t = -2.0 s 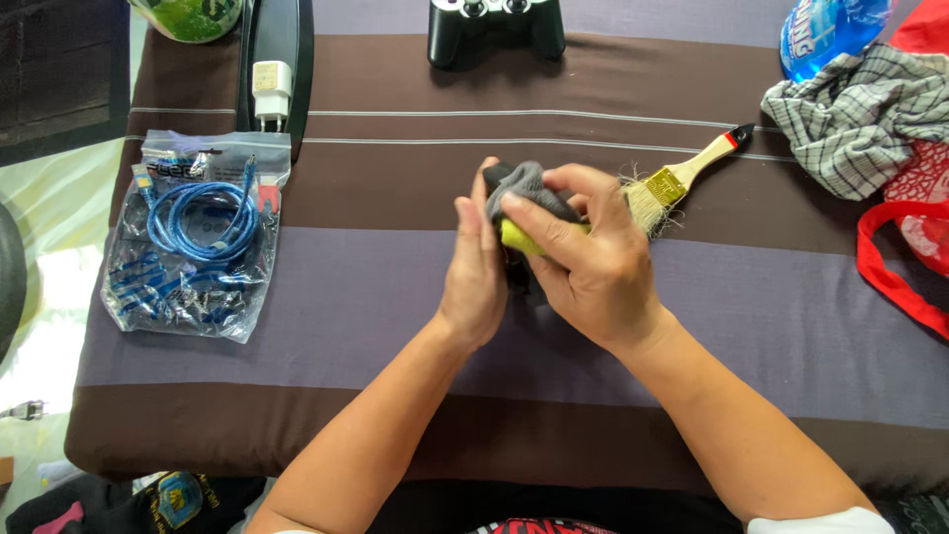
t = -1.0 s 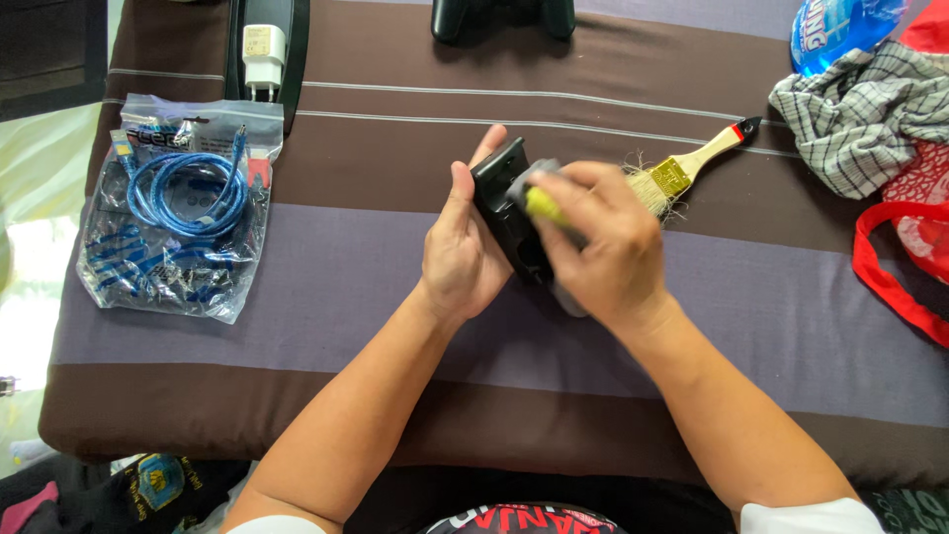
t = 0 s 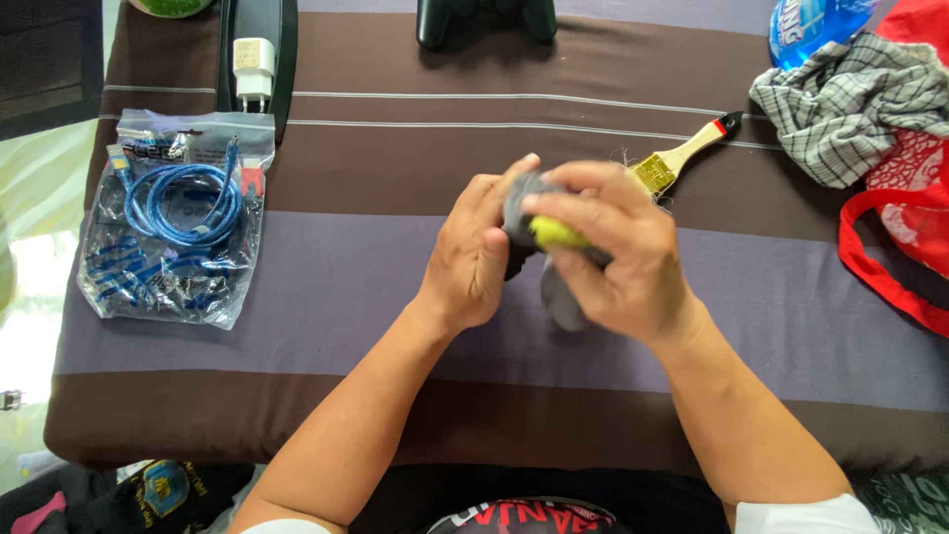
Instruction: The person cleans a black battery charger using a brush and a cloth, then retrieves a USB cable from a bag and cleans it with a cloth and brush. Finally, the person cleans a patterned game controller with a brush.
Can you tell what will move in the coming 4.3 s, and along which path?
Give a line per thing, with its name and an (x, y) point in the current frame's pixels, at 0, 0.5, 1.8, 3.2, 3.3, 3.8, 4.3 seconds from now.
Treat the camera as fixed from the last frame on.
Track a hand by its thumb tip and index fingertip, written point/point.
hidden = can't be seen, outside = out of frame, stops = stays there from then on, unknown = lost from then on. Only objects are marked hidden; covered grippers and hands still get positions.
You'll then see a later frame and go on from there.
black charger dock: (516, 252) (501, 239) (449, 205) (495, 222) (493, 230) (506, 259) (510, 265)
gray and yellow cloth: (549, 233) (511, 238) (493, 255) (506, 241) (501, 244) (526, 239) (531, 245)
left hand: (500, 231)/(526, 158) (444, 190)/(506, 196) (354, 171)/(450, 138) (434, 167)/(521, 162) (430, 168)/(523, 163) (452, 176)/(525, 167) (468, 184)/(522, 159)
right hand: (540, 229)/(531, 192) (492, 262)/(481, 234) (500, 270)/(483, 240) (508, 258)/(505, 221) (508, 260)/(498, 228) (515, 244)/(513, 214) (519, 244)/(517, 210)

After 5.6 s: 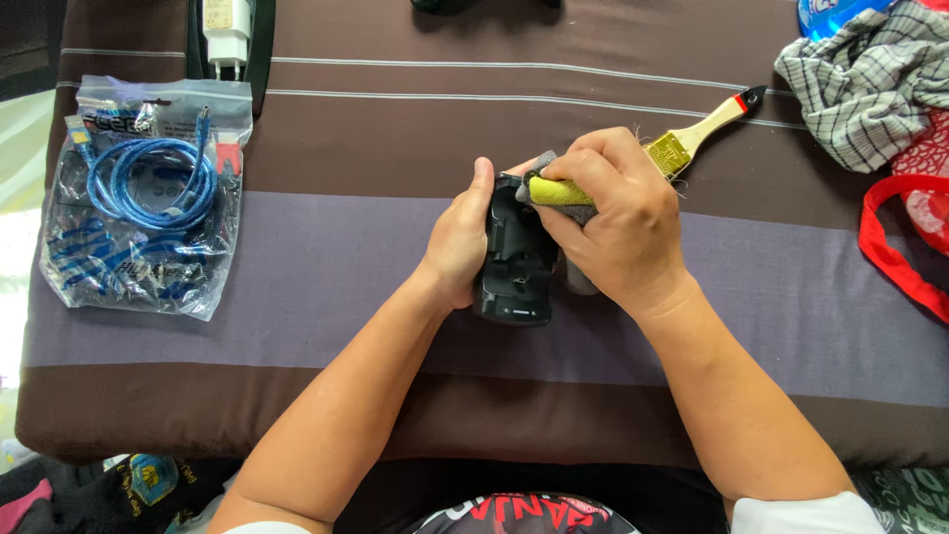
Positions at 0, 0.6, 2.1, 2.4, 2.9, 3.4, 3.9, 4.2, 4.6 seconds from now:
black charger dock: (516, 249) (495, 222) (479, 212) (470, 188) (489, 193) (447, 162) (443, 167) (463, 172) (449, 158)
gray and yellow cloth: (559, 200) (533, 213) (587, 207) (476, 278) (540, 222) (484, 240) (506, 227) (531, 224) (481, 221)
left hand: (479, 156)/(553, 158) (428, 146)/(505, 121) (388, 141)/(480, 118) (384, 136)/(460, 100) (406, 128)/(496, 106) (351, 128)/(445, 101) (342, 136)/(437, 113) (368, 122)/(457, 113) (407, 126)/(446, 133)
right hand: (542, 200)/(557, 171) (515, 224)/(516, 195) (561, 195)/(577, 164) (478, 293)/(475, 264) (519, 219)/(522, 194) (478, 254)/(487, 230) (500, 242)/(500, 215) (511, 217)/(534, 167) (487, 254)/(483, 211)

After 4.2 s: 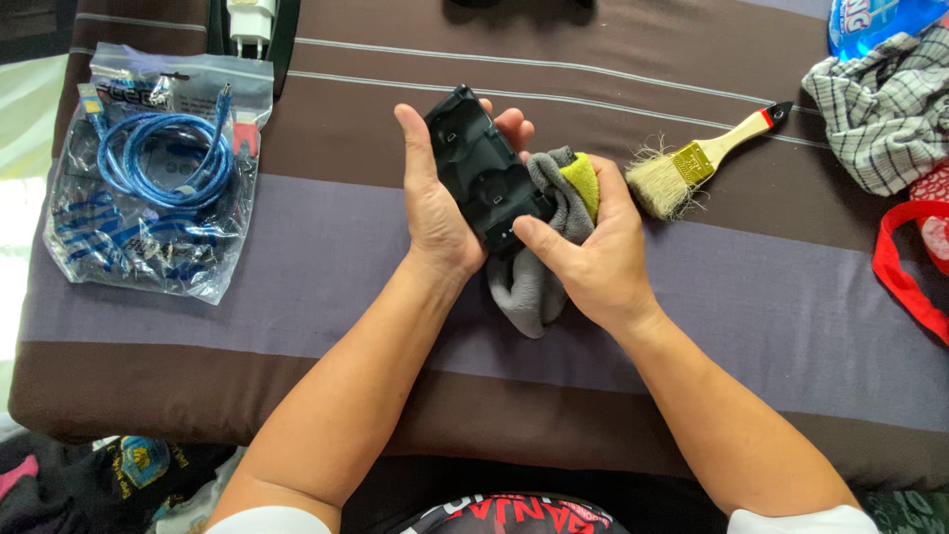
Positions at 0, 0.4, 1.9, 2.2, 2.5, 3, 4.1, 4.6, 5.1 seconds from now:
black charger dock: (485, 169) (471, 154) (513, 189) (520, 199) (537, 218) (554, 194) (462, 189) (487, 172) (509, 178)
gray and yellow cloth: (552, 225) (505, 220) (524, 215) (545, 210) (594, 233) (638, 190) (528, 271) (585, 219) (558, 223)
left hand: (394, 112)/(483, 109) (433, 119)/(468, 129) (500, 158)/(517, 137) (497, 177)/(545, 128) (572, 280)/(563, 144) (573, 230)/(575, 147) (404, 117)/(479, 142) (424, 114)/(519, 115) (456, 132)/(539, 154)
right hand: (533, 217)/(558, 168) (506, 253)/(508, 210) (527, 239)/(509, 204) (546, 233)/(536, 194) (587, 231)/(570, 197) (636, 172)/(659, 130) (533, 279)/(515, 240) (580, 205)/(587, 182) (543, 219)/(548, 188)

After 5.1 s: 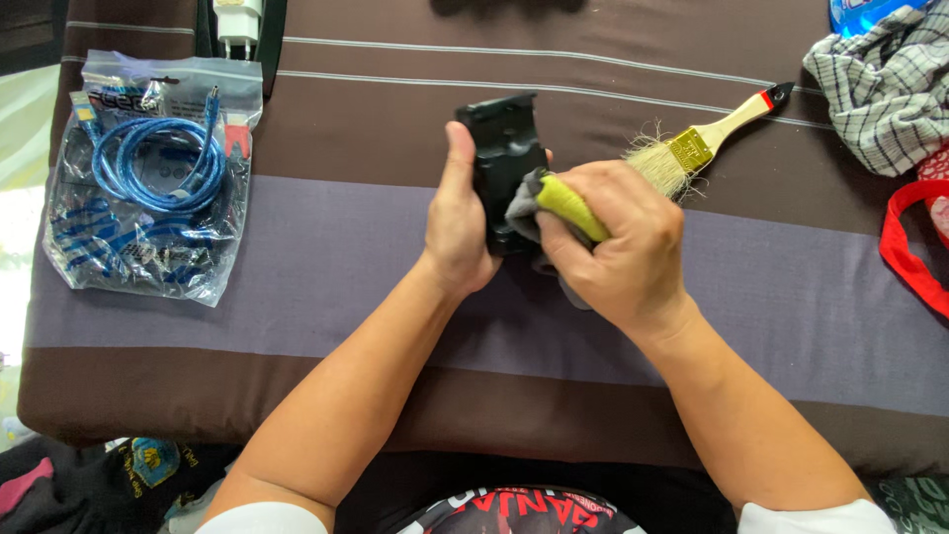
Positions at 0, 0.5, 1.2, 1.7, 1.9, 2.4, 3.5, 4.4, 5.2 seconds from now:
black charger dock: (504, 171) (477, 158) (526, 196) (526, 232) (531, 224) (536, 209) (492, 156) (519, 192) (528, 216)
gray and yellow cloth: (553, 215) (548, 211) (541, 199) (549, 201) (564, 205) (594, 193) (561, 216) (557, 217) (583, 198)
left hand: (449, 126)/(534, 146) (408, 120)/(495, 117) (479, 145)/(542, 134) (505, 157)/(556, 124) (510, 165)/(541, 114) (505, 141)/(557, 116) (433, 128)/(477, 76) (508, 153)/(539, 155) (526, 165)/(559, 168)
right hand: (537, 212)/(541, 180) (530, 218)/(529, 183) (538, 220)/(536, 182) (541, 208)/(544, 168) (543, 208)/(550, 163) (584, 188)/(598, 163) (548, 223)/(555, 193) (552, 217)/(558, 194) (572, 206)/(575, 181)

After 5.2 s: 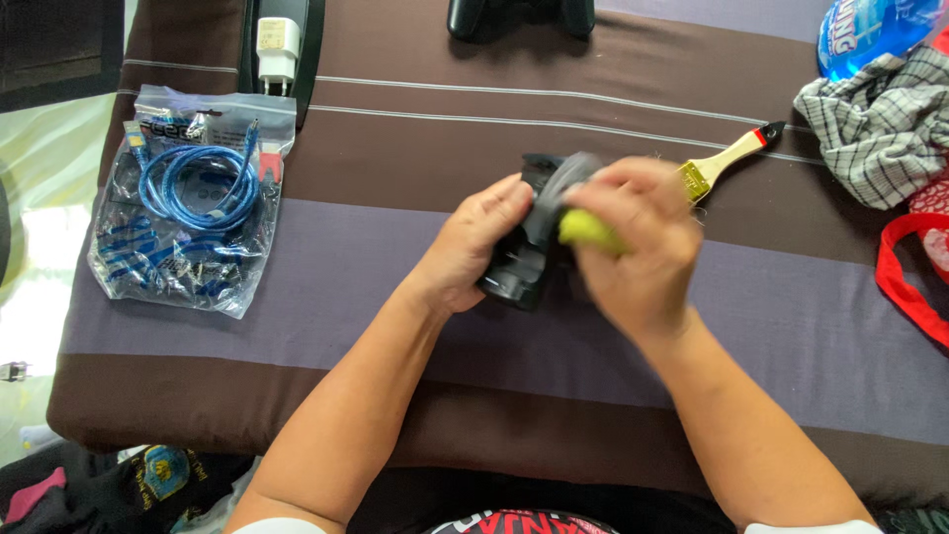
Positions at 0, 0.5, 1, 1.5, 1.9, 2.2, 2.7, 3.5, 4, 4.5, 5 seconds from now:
black charger dock: (526, 237) (507, 178) (403, 148) (385, 27) (364, 14) (364, 14) (364, 14) hidden hidden hidden hidden
gray and yellow cloth: (578, 220) (626, 194) (650, 217) (650, 217) (650, 217) (650, 217) (871, 208) (934, 230) stops
wooden paintbrush: (706, 172) (706, 172) (706, 172) (706, 172) (706, 172) (706, 172) (771, 186) (869, 238) stops
gray printed tote bag: outside outside outside outside outside outside outside outside (918, 482) (854, 518) (845, 472)
left hand: (524, 185)/(555, 189) (452, 157)/(465, 130) (314, 146)/(321, 113) (300, 133)/(277, 100) (332, 142)/(308, 96) (452, 198)/(449, 161) (718, 223)/(717, 150) (812, 303)/(813, 293) outside (916, 447)/outside (936, 436)/outside
right hand: (568, 222)/(570, 198) (568, 189)/(576, 169) (379, 205)/(382, 181) (332, 42)/(359, 49) (359, 67)/(370, 59) (523, 259)/(535, 190) (870, 240)/outside outside outside outside outside

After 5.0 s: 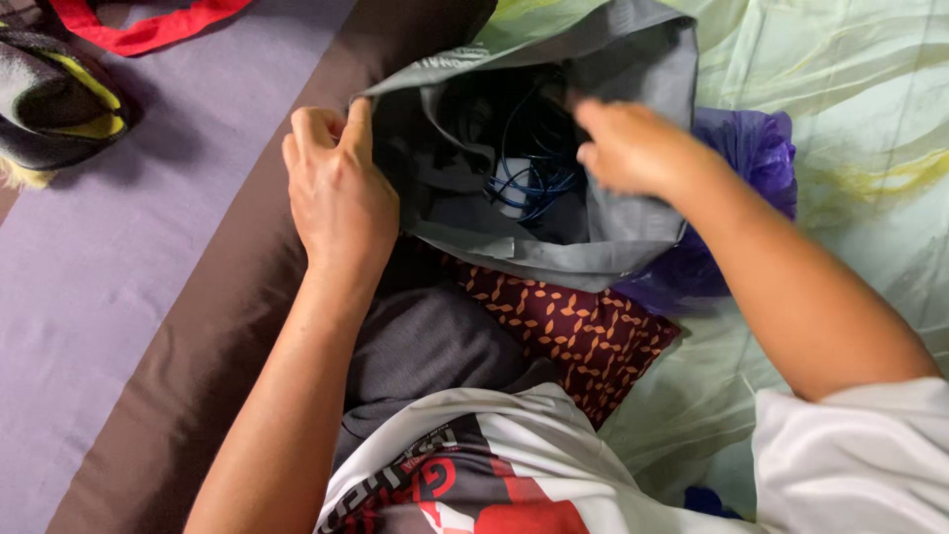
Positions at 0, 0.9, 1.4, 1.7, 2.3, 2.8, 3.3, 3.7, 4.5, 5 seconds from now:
gray printed tote bag: (534, 148) (565, 140) (541, 141) (556, 138) (537, 138) (546, 146) (533, 145) (539, 146) (534, 140) (482, 192)
black USB cable: hidden hidden hidden hidden hidden hidden (526, 157) (627, 18) (50, 10) outside
left hand: (356, 165)/(362, 100) (425, 152)/(437, 120) (419, 166)/(442, 122) (416, 173)/(443, 123) (433, 226)/(434, 153) (442, 252)/(431, 246) (432, 274)/(434, 182) (458, 226)/(443, 142) outside/(94, 15) outside
right hand: (586, 151)/(583, 110) (585, 111)/(595, 67) (591, 172)/(583, 147) (616, 86)/(621, 58) (574, 136)/(573, 112) (534, 198)/(502, 166) (531, 164)/(532, 157) (639, 9)/(635, 19) (423, 197)/(396, 157) outside/(301, 24)

